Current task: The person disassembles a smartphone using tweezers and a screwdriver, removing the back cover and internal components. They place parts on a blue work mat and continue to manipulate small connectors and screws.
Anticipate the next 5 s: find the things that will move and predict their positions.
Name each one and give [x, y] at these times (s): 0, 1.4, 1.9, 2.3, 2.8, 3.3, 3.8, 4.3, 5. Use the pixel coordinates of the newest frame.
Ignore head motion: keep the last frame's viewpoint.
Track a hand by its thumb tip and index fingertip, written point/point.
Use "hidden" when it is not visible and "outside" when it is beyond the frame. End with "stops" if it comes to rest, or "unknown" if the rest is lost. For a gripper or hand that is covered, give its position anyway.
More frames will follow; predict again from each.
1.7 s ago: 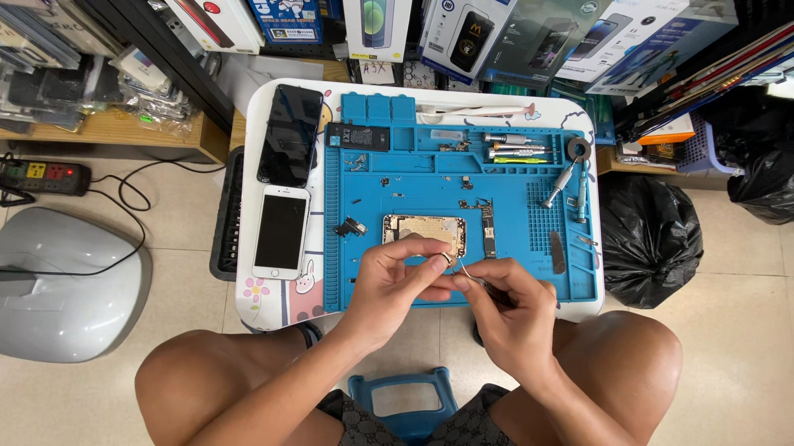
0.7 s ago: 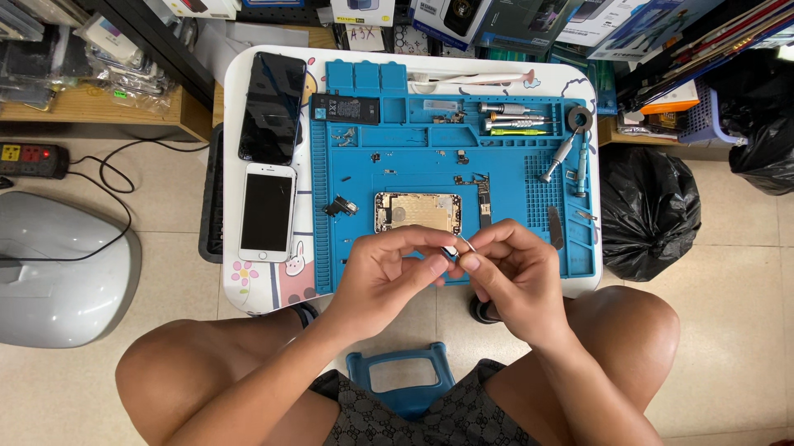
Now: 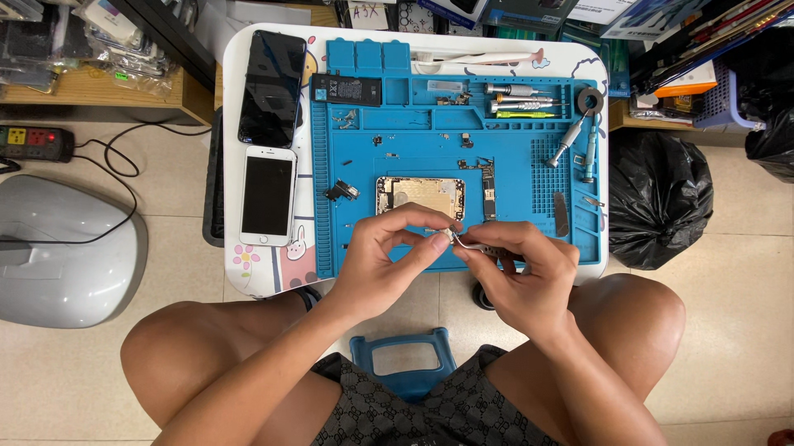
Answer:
curved metal tweezers: [488, 250] [486, 252] [486, 252] [486, 251] [485, 250] [470, 246] [450, 241] [481, 235] [473, 246]
small black and white phone component: [448, 234] [442, 228] [442, 227] [440, 223] [439, 222] [433, 215] [427, 213] [422, 208] [428, 216]
left hand: [450, 239]/[454, 225] [441, 234]/[445, 225] [440, 233]/[444, 223] [437, 230]/[443, 223] [436, 229]/[441, 223] [431, 222]/[436, 216] [425, 221]/[431, 217] [421, 216]/[421, 209] [425, 222]/[429, 214]
right hand: [461, 245]/[471, 232] [459, 243]/[465, 237] [457, 244]/[462, 238] [458, 241]/[459, 236] [458, 237]/[463, 234] [452, 231]/[453, 233] [448, 231]/[445, 233] [456, 222]/[458, 216] [445, 232]/[446, 226]

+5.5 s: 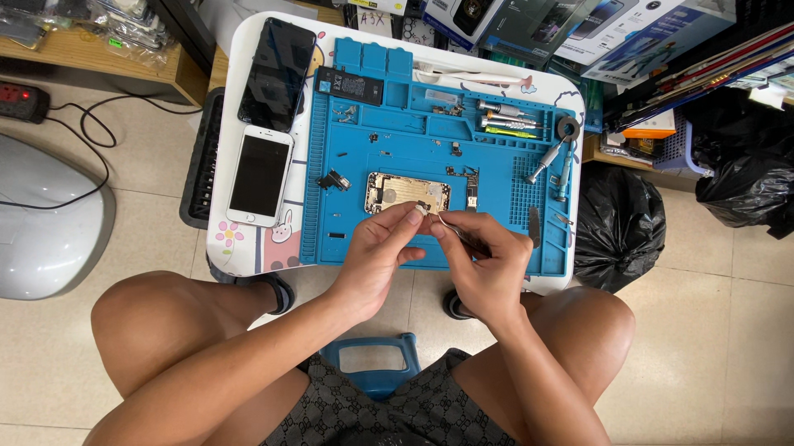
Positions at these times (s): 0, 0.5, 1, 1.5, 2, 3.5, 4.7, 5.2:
small black and white phone component: [422, 208] [423, 211] [424, 209] [425, 206] [429, 209] [433, 211] [436, 214] [437, 218]
left hand: [419, 213]/[429, 206] [421, 214]/[429, 206] [421, 211]/[430, 208] [422, 209]/[431, 204] [425, 211]/[434, 208] [427, 215]/[431, 200] [433, 226]/[436, 204] [434, 224]/[437, 204]

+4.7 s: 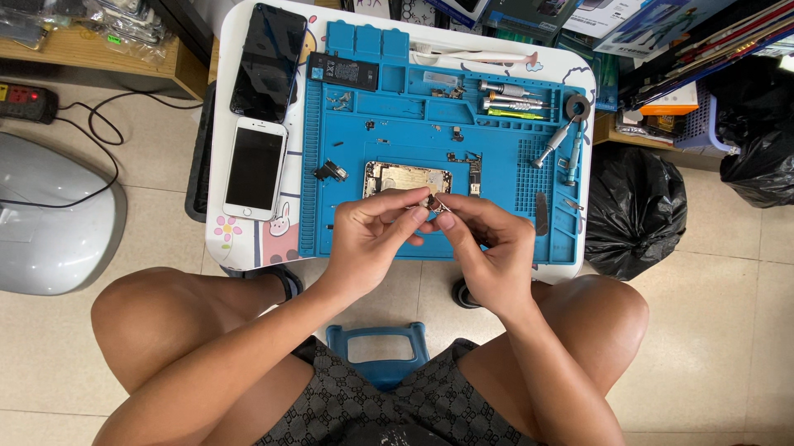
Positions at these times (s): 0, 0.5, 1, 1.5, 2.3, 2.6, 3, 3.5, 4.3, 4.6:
curved metal tweezers: [459, 219] [459, 220] [460, 219] [502, 228] [487, 234] [489, 240] [508, 250] [534, 223] [558, 220] [492, 229]
small black and white phone component: [431, 202] [430, 206] [427, 199] [426, 204] [436, 220] [416, 219] [358, 202] [310, 206] hidden hidden
left hand: [427, 215]/[430, 192] [428, 212]/[430, 191] [422, 209]/[425, 188] [425, 209]/[438, 196] [434, 226]/[444, 207] [424, 230]/[425, 204] [362, 205]/[368, 192] [315, 208]/[319, 200] [327, 202]/[321, 221] [364, 204]/[361, 204]
right hand: [440, 212]/[433, 194] [444, 216]/[438, 204] [444, 215]/[438, 206] [465, 237]/[464, 207] [446, 217]/[445, 213] [452, 226]/[451, 222] [470, 240]/[468, 236] [511, 219]/[503, 230] [539, 212]/[526, 227] [470, 227]/[474, 206]

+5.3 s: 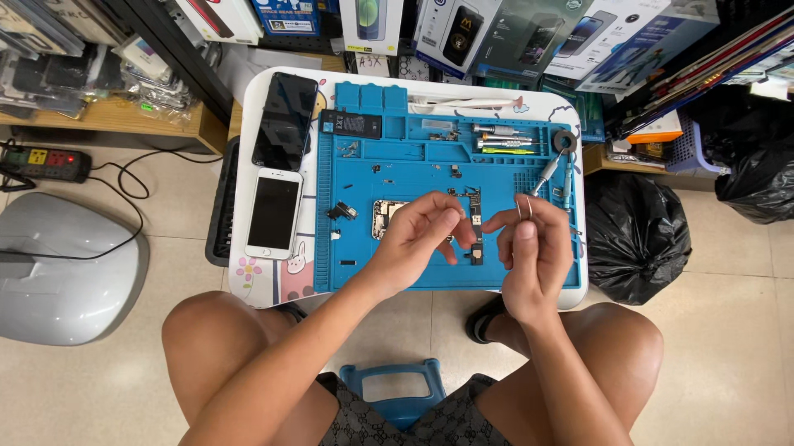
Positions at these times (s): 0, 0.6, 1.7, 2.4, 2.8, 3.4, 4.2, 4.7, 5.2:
curved metal tweezers: [526, 216] [482, 235] [464, 244] [464, 234] [457, 237] [458, 251] stops
tiny metal bracket: [460, 218] [455, 225] [424, 225] [420, 219] [427, 223] [427, 230] [434, 228] [431, 226] [428, 225]
left hand: [457, 215]/[468, 218] [441, 217]/[450, 212] [419, 229]/[428, 213] [416, 224]/[425, 212] [420, 227]/[427, 218] [425, 235]/[431, 227] [432, 233]/[439, 223] [432, 235]/[437, 228] [428, 235]/[433, 226]
right hand: [534, 224]/[519, 201] [475, 233]/[475, 226] [453, 239]/[453, 231] [453, 228]/[452, 224] [445, 231]/[446, 227] [436, 244]/[439, 238] [445, 238]/[445, 235] stops

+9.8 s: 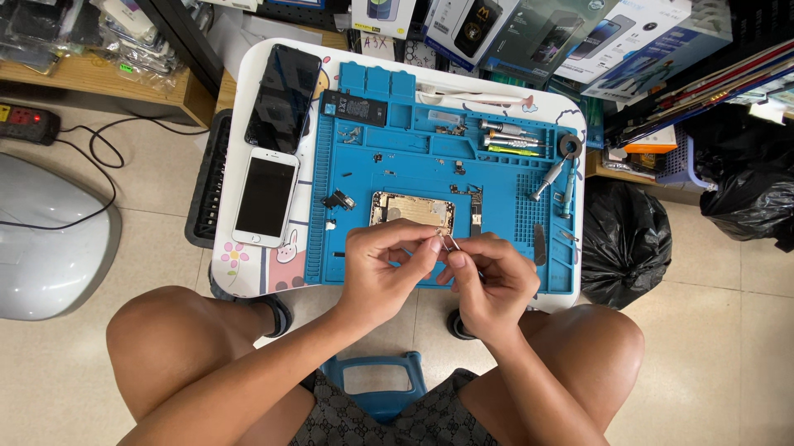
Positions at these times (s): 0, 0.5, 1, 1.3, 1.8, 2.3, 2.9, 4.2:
curved metal tweezers: [463, 255] [459, 255] [487, 260] [476, 258] [443, 231] [352, 245] [459, 224] [500, 274]
tiny metal bracket: [440, 233] [438, 235] [456, 251] [433, 252] hidden hidden hidden hidden
black phone speaker module with cable: [339, 201] [339, 201] [339, 201] [339, 201] [339, 201] [339, 201] hidden [415, 272]
left hand: [438, 243]/[441, 233] [434, 244]/[438, 235] [454, 258]/[459, 251] [437, 260]/[444, 257] [374, 210]/[385, 208] [322, 176]/[304, 200] [337, 204]/[333, 201] [436, 279]/[440, 266]
right hand: [453, 251]/[456, 245] [451, 255]/[453, 248] [495, 263]/[477, 244] [433, 243]/[432, 254] [418, 220]/[415, 230] [345, 239]/[332, 239] [434, 222]/[433, 205] [488, 268]/[472, 258]

